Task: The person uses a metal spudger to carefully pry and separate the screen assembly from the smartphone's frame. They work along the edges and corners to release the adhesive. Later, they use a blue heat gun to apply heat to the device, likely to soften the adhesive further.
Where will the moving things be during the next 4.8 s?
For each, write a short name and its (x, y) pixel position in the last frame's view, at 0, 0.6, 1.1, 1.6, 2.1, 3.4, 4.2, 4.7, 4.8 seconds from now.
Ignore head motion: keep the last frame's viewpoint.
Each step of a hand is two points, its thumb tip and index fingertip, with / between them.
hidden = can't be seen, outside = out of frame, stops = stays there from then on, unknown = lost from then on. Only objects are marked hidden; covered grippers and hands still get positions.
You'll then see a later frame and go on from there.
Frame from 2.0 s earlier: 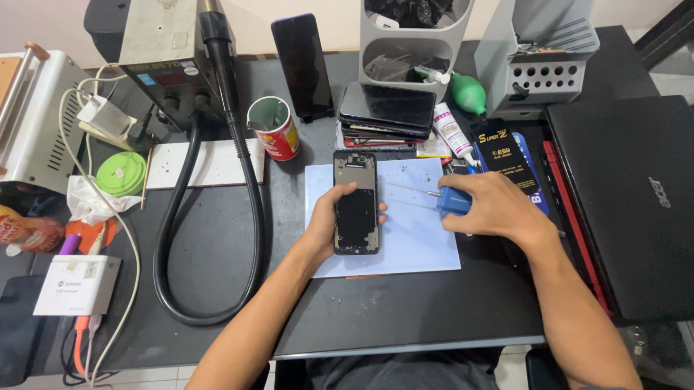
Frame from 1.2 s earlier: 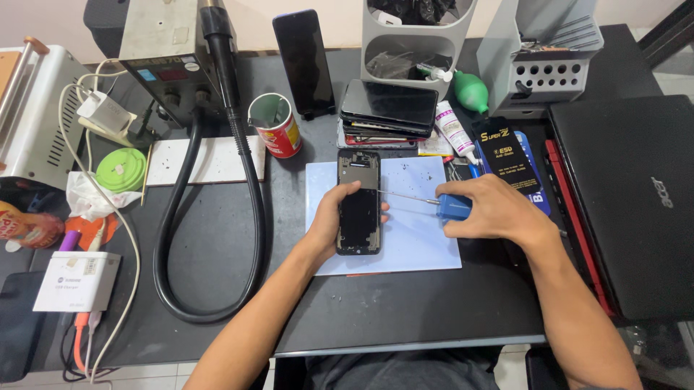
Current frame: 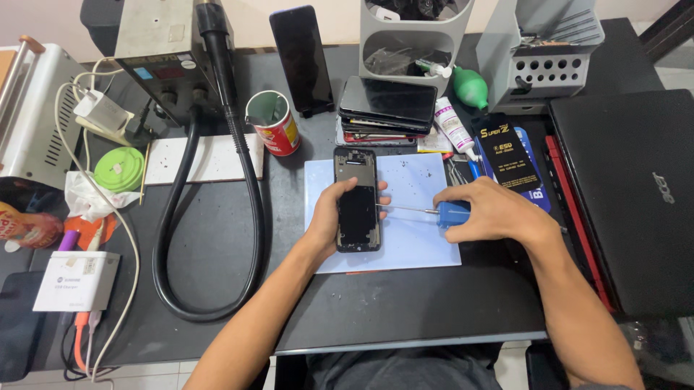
opened black smartphone frame: (357, 199) (354, 198) (354, 197) (346, 193) (338, 185) (386, 240) (358, 208) stops
blue rotary tool with metal rod: (453, 213) (454, 214) (453, 225) (451, 230) (443, 219) (444, 206) (467, 191) (470, 185) (470, 184)
left hand: (353, 179)/(381, 184) (350, 179)/(382, 184) (349, 178)/(380, 182) (338, 173)/(369, 175) (325, 169)/(363, 172) (367, 206)/(404, 222) (348, 171)/(385, 196) stops
right hand: (453, 235)/(439, 205) (453, 235)/(439, 205) (452, 246)/(436, 214) (458, 250)/(432, 222) (448, 238)/(428, 210) (420, 203)/(418, 181) (462, 208)/(451, 175) (464, 200)/(455, 169) (464, 201)/(455, 167)

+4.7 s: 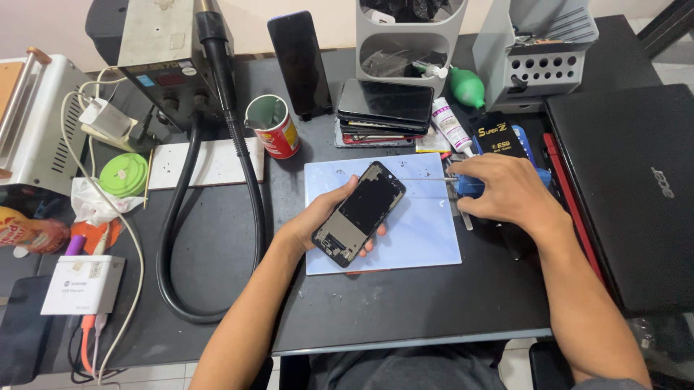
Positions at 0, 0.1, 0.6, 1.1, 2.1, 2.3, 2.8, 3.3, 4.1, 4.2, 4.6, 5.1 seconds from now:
opened black smartphone frame: (359, 213) (359, 213) (358, 207) (360, 205) (359, 200) (361, 201) (358, 193) (359, 191) stops
blue rotary tool with metal rod: (470, 184) (470, 183) (470, 187) (465, 193) (459, 196) (462, 188) (463, 188) (452, 197) (455, 190) (454, 191) (451, 197) (448, 200)
left hand: (352, 176)/(386, 202) (352, 176)/(388, 201) (350, 171)/(385, 193) (347, 171)/(385, 186) (342, 167)/(383, 180) (343, 167)/(384, 181) (338, 164)/(378, 171) (338, 166)/(378, 170) (328, 162)/(370, 164) (326, 162)/(367, 163) (332, 163)/(375, 167) (331, 163)/(373, 169)
right hand: (464, 200)/(454, 168) (465, 200)/(455, 166) (464, 205)/(456, 170) (458, 213)/(448, 182) (452, 218)/(441, 186) (453, 207)/(447, 174) (454, 203)/(448, 170) (445, 213)/(436, 181) (448, 205)/(443, 173) (448, 205)/(441, 171) (443, 209)/(434, 177) (443, 211)/(433, 182)

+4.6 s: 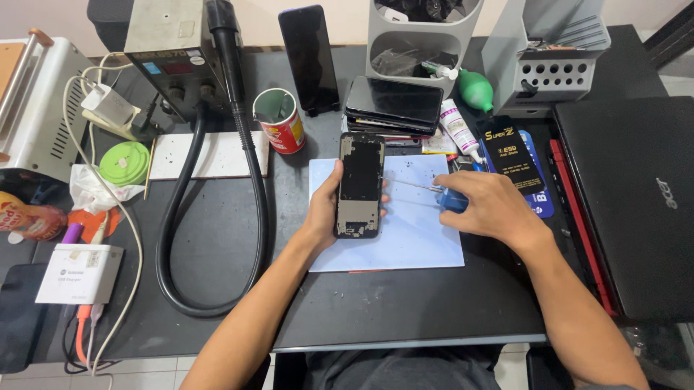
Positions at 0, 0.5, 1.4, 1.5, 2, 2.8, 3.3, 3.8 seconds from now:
opened black smartphone frame: (360, 186) (359, 186) (358, 187) (358, 186) (352, 182) (345, 179) stops
blue rotary tool with metal rod: (454, 199) (451, 202) (448, 202) (448, 202) (445, 212) (447, 222) stops
left hand: (336, 160)/(378, 167) (334, 160)/(377, 169) (333, 160)/(376, 170) (333, 161)/(375, 170) (326, 159)/(367, 160) (313, 157)/(358, 158) (311, 157)/(356, 157) (310, 158)/(359, 165)
right hand: (446, 212)/(438, 179) (445, 213)/(436, 184) (440, 214)/(435, 184) (441, 215)/(436, 185) (440, 227)/(430, 195) (443, 242)/(433, 210) stops

